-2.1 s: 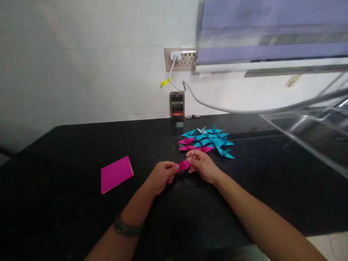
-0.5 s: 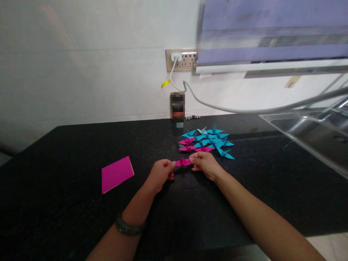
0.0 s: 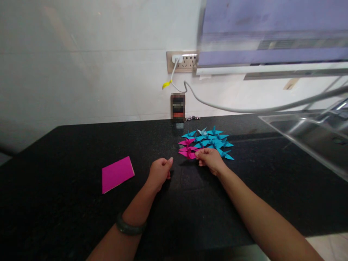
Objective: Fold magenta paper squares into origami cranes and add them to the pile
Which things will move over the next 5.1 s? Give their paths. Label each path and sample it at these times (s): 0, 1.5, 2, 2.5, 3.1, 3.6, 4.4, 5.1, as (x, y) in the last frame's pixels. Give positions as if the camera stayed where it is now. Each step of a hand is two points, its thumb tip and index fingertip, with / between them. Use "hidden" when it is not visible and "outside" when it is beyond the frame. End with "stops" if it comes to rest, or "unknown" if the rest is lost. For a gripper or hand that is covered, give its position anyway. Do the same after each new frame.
magenta origami crane: (189, 154) (194, 156) (194, 156) (194, 157) (195, 159) hidden hidden hidden
magenta paper square: (117, 174) (122, 171) (122, 170) (121, 165) (122, 173) (122, 173) (123, 172) (172, 157)
stack of magenta and yellow paper squares: (117, 175) (122, 172) (122, 171) (121, 168) (121, 175) (121, 174) (123, 174) (117, 174)
left hand: (173, 158)/(170, 168) (126, 183)/(118, 177) (128, 180)/(124, 179) (121, 167)/(120, 173) (118, 187)/(120, 176) (123, 185)/(121, 177) (125, 182)/(121, 177) (170, 167)/(172, 168)
right hand: (195, 154)/(196, 156) (199, 151)/(201, 158) (198, 151)/(200, 158) (199, 150)/(200, 156) (199, 148)/(199, 152) (193, 153)/(193, 157) (192, 154)/(192, 158) (188, 153)/(180, 160)

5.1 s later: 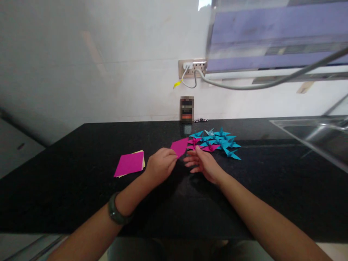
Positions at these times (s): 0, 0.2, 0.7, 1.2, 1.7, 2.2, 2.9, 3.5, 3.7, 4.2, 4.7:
magenta paper square: (179, 148) (193, 148) (186, 158) (189, 155) (187, 153) (188, 152) (187, 153) (188, 154) (188, 155) (188, 155) (189, 158)
left hand: (177, 159)/(179, 162) (200, 169)/(195, 161) (178, 148)/(184, 145) (182, 148)/(190, 147) (188, 152)/(186, 150) (189, 155)/(185, 145) (186, 151)/(183, 149) (187, 152)/(184, 148) (188, 153)/(184, 149) (188, 153)/(185, 151) (187, 154)/(187, 155)
right hand: (194, 148)/(186, 155) (196, 149)/(194, 149) (188, 163)/(185, 152) (190, 157)/(195, 157) (191, 152)/(192, 151) (195, 149)/(195, 155) (194, 149)/(198, 158) (196, 148)/(197, 156) (196, 147)/(197, 156) (197, 147)/(199, 157) (195, 150)/(199, 160)

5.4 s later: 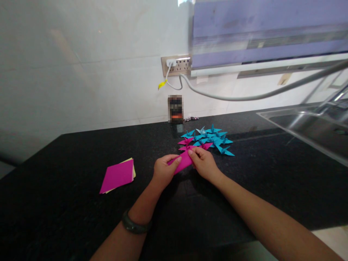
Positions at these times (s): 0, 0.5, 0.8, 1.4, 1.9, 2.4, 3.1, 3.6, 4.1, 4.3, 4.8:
magenta paper square: (183, 162) (182, 168) (183, 164) (179, 160) (183, 170) (183, 173) (183, 171) (181, 163) (182, 168) (179, 167) (172, 164)
left hand: (180, 159)/(180, 157) (182, 162)/(182, 162) (182, 160)/(181, 163) (178, 156)/(177, 158) (183, 162)/(181, 156) (180, 166)/(183, 168) (181, 165)/(183, 169) (171, 157)/(173, 161) (175, 160)/(175, 165) (174, 153)/(171, 156) (172, 153)/(176, 153)
right hand: (189, 151)/(190, 159) (187, 156)/(187, 162) (183, 156)/(184, 153) (185, 157)/(189, 161) (187, 161)/(188, 165) (187, 164)/(186, 167) (185, 163)/(183, 165) (191, 157)/(191, 161) (186, 158)/(189, 161) (184, 162)/(188, 166) (180, 167)/(186, 173)

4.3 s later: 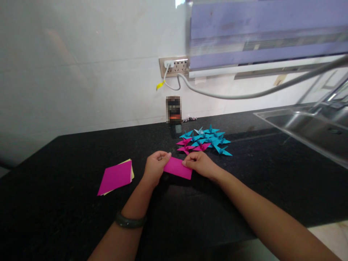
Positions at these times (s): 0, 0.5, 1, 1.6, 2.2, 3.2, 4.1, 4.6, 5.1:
magenta paper square: (178, 167) (170, 164) (171, 168) (177, 165) (177, 170) (176, 167) (175, 164) stops
left hand: (172, 154)/(170, 156) (171, 153)/(174, 153) (175, 158)/(179, 158) (177, 153)/(182, 159) (183, 161)/(184, 163) (178, 155)/(180, 156) (185, 166)/(182, 154) stops
right hand: (182, 163)/(187, 166) (178, 168)/(184, 173) (179, 173)/(175, 174) (181, 163)/(186, 168) (183, 165)/(185, 171) (185, 163)/(185, 167) (184, 161)/(183, 162) stops

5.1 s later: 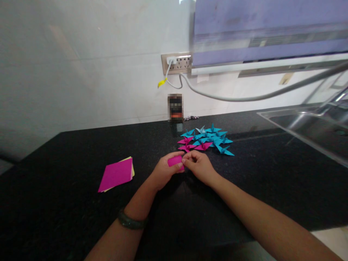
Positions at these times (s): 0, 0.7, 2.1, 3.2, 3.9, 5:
magenta paper square: (176, 163) (178, 165) (183, 167) (182, 161) (181, 162) (181, 164)
left hand: (185, 164)/(184, 154) (184, 163)/(186, 154) (181, 164)/(184, 164) (177, 159)/(179, 163) stops

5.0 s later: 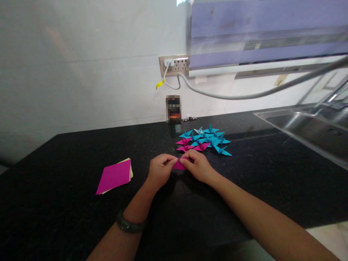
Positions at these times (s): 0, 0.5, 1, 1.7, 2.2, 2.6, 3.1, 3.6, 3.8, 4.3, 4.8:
left hand: (175, 160)/(177, 162) (175, 159)/(176, 161) (175, 159)/(176, 160) (178, 161)/(178, 165) (177, 161)/(178, 163) (176, 160)/(178, 161) (176, 160)/(178, 158) (177, 161)/(177, 159) (179, 162)/(180, 161) (179, 161)/(183, 158) (180, 161)/(180, 148)

